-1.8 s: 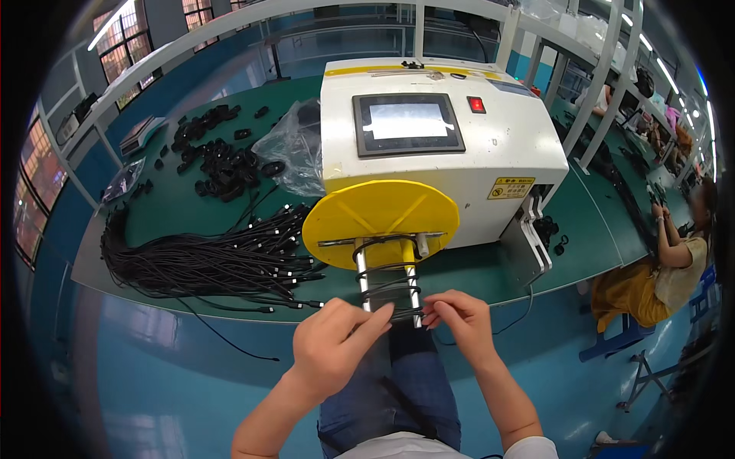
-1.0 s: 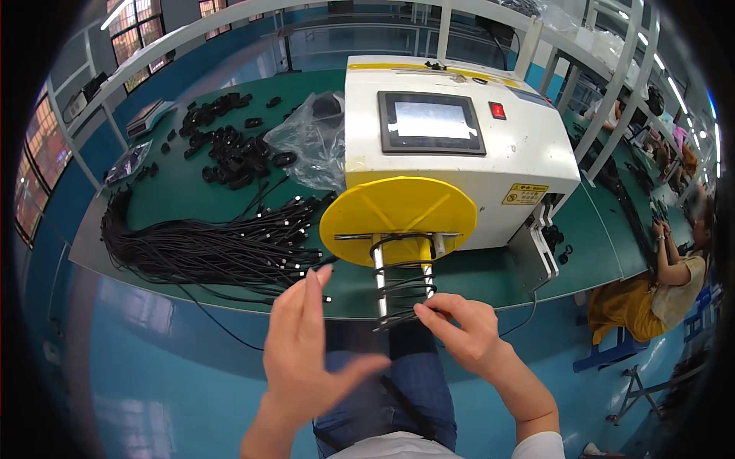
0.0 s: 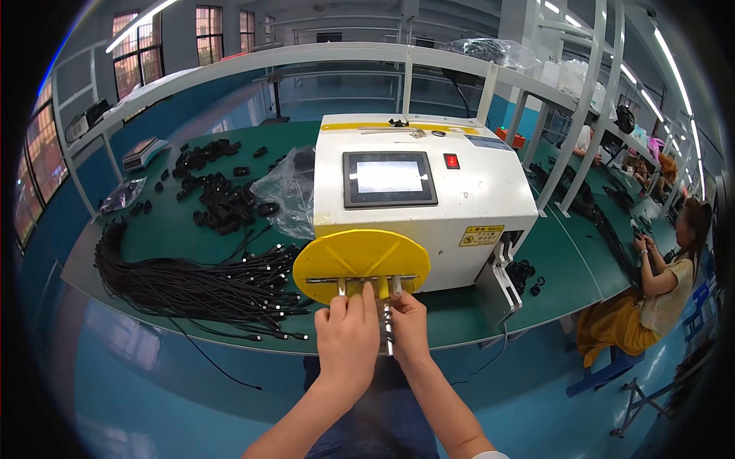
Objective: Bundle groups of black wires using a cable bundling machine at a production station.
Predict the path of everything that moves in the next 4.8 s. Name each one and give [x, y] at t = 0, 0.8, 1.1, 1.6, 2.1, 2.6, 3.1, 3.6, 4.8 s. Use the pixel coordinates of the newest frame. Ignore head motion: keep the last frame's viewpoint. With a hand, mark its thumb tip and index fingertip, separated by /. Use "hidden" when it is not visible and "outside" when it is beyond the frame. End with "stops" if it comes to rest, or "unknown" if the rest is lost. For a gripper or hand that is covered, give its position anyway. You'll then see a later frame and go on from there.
black cable: [386, 321] [383, 329] [380, 335] [369, 381] [393, 395] [409, 378] [413, 380] [389, 399] [381, 394]
small black band: hidden hidden hidden hidden hidden [560, 281] [438, 367] [405, 387] hidden
left hand: [362, 325]/[363, 287] [361, 338]/[371, 311] [358, 348]/[367, 320] [360, 375]/[364, 345] [408, 408]/[406, 396] [419, 392]/[421, 381] [428, 397]/[437, 362] [394, 418]/[411, 393] [384, 404]/[375, 387]
right hand: [380, 306]/[379, 294] [380, 331]/[374, 319] [381, 340]/[375, 330] [377, 385]/[380, 375] [526, 302]/[523, 302] [559, 279]/[561, 280] [444, 375]/[445, 374] [408, 383]/[411, 384] [392, 398]/[388, 390]

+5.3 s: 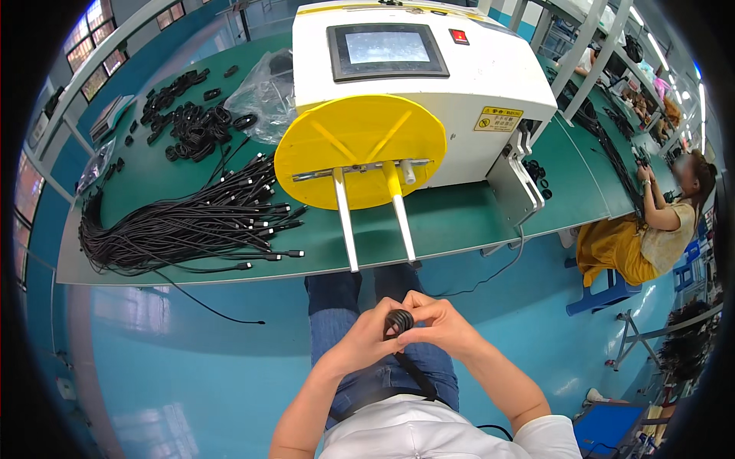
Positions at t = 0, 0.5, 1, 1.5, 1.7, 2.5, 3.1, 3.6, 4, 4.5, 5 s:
black cable: [397, 322] [404, 305] [409, 302] [406, 303] [388, 292] [386, 300] [400, 295] [401, 299] [397, 306] [395, 288] [320, 296]
left hand: [409, 340]/[402, 318] [410, 324]/[400, 278] [395, 320]/[399, 275] [396, 326]/[401, 286] [391, 306]/[380, 275] [378, 299]/[400, 289] [374, 312]/[376, 278] [381, 317]/[379, 288] [382, 324]/[384, 300] [382, 311]/[378, 269] [299, 299]/[321, 265]
right hand: [401, 339]/[394, 332] [404, 321]/[397, 316] [412, 307]/[416, 289] [394, 314]/[397, 285] [392, 308]/[402, 281] [395, 305]/[394, 300] [415, 289]/[403, 294] [413, 297]/[405, 279] [413, 296]/[399, 276] [382, 296]/[378, 280] [382, 293]/[374, 264]

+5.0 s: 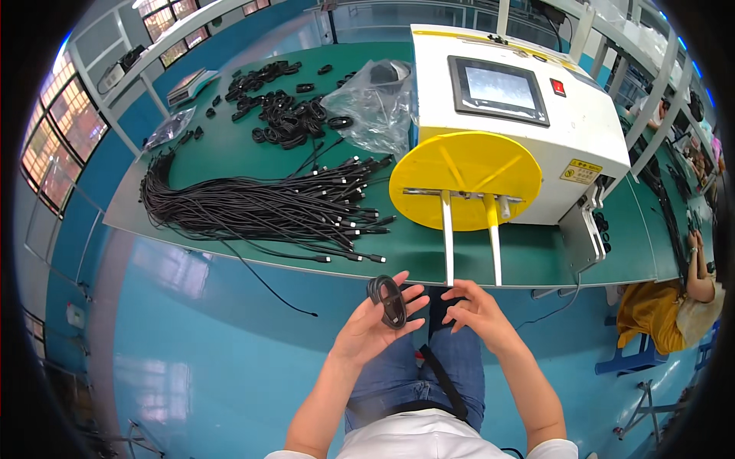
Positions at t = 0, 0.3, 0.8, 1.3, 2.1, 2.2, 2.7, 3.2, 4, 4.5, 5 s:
black cable: [388, 302] [384, 293] [391, 299] [409, 316] [293, 128] [294, 139] [294, 139] [294, 139] [294, 139] [294, 139] hidden
black cable: [258, 279] [258, 279] [258, 279] [258, 279] [258, 279] [258, 279] [280, 288] [288, 284] [270, 248] [291, 247] [472, 257]
left hand: [380, 301]/[401, 274] [400, 302]/[394, 271] [401, 304]/[406, 290] [412, 314]/[425, 304] [308, 125]/[277, 122] [301, 138]/[278, 127] [295, 294]/[304, 291] [277, 277]/[296, 274] [212, 216]/[213, 211] [253, 215]/[256, 204] [457, 269]/[454, 253]
right hand: [450, 311]/[447, 283] [431, 316]/[424, 295] [424, 304]/[416, 285] [420, 292]/[408, 280] [438, 276]/[435, 265] [441, 275]/[438, 264] [424, 306]/[419, 290] [354, 333]/[346, 299] [375, 269]/[379, 262] [374, 276]/[373, 262] [511, 298]/[523, 266]

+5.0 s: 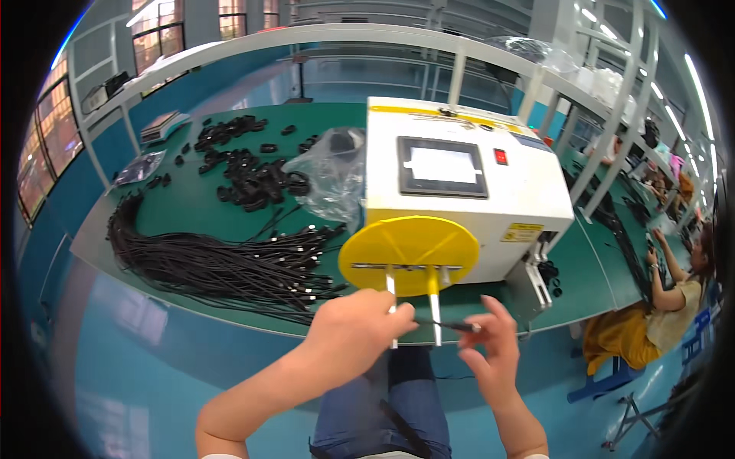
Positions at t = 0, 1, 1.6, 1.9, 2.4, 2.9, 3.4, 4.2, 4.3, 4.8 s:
black cable: [419, 321] [400, 260] [366, 283] [363, 282] [352, 281] [382, 310] [413, 307] [417, 315] stops
left hand: [404, 334]/[401, 320] [404, 263]/[401, 258] [330, 297]/[337, 290] [320, 301]/[327, 294] [314, 297]/[322, 286] [335, 319]/[349, 306] [378, 313]/[384, 303] [435, 393]/[429, 380] [448, 398]/[442, 386] [334, 418]/[328, 409]
right hand: [457, 355]/[467, 327] [439, 284]/[443, 279] [439, 286]/[445, 280] [447, 287]/[451, 279] [474, 304]/[472, 295] [473, 312]/[470, 304] [441, 334]/[437, 311] [451, 306]/[450, 301] [452, 316]/[450, 308] [446, 330]/[442, 309]

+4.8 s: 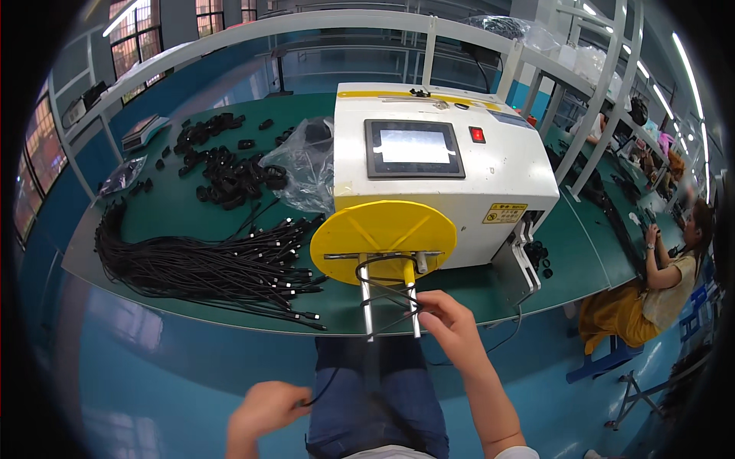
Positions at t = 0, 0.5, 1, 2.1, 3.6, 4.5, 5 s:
black cable: [388, 306] [387, 301] [389, 319] [383, 325] [264, 311] [319, 281] [318, 285]
left hand: [319, 417]/[312, 408] [345, 364]/[350, 347] [362, 304]/[370, 302] [355, 305]/[360, 307] [252, 327]/[254, 338] [255, 307]/[260, 309] [262, 307]/[268, 312]
right hand: [422, 319]/[417, 297] [413, 332]/[399, 296] [411, 359]/[402, 324] [411, 349]/[412, 331] [212, 429]/[212, 428] [393, 379]/[385, 367] [382, 382]/[374, 374]

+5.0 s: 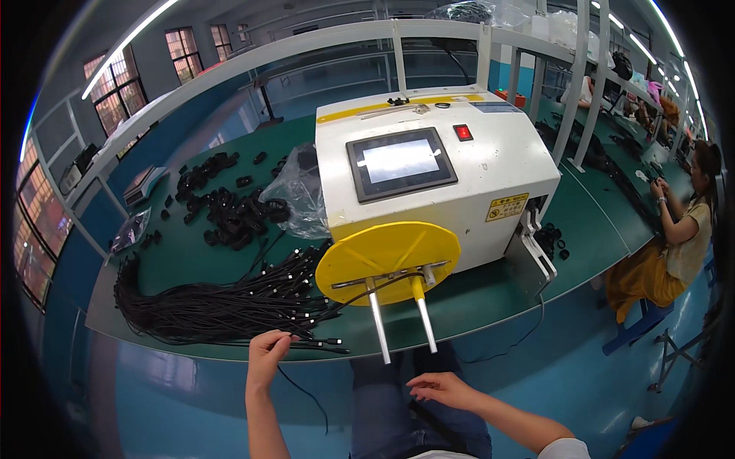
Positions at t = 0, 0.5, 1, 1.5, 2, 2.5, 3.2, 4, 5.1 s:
black cable: [339, 308] [339, 305] [361, 329] [398, 325] [402, 325] [405, 330] [410, 327] [404, 323] [385, 294]
left hand: [289, 337]/[295, 340] [289, 335]/[295, 336] [313, 352]/[318, 348] [366, 352]/[370, 336] [378, 355]/[383, 340] [374, 357]/[372, 343] [379, 374]/[379, 363] [369, 406]/[368, 412] [426, 409]/[426, 408]
right hand: [415, 391]/[407, 384] [414, 394]/[405, 387] [413, 396]/[403, 390] [410, 398]/[401, 392] [412, 398]/[401, 391] [444, 346]/[443, 332] [431, 381]/[417, 377] [416, 391]/[401, 372] [408, 372]/[399, 365]

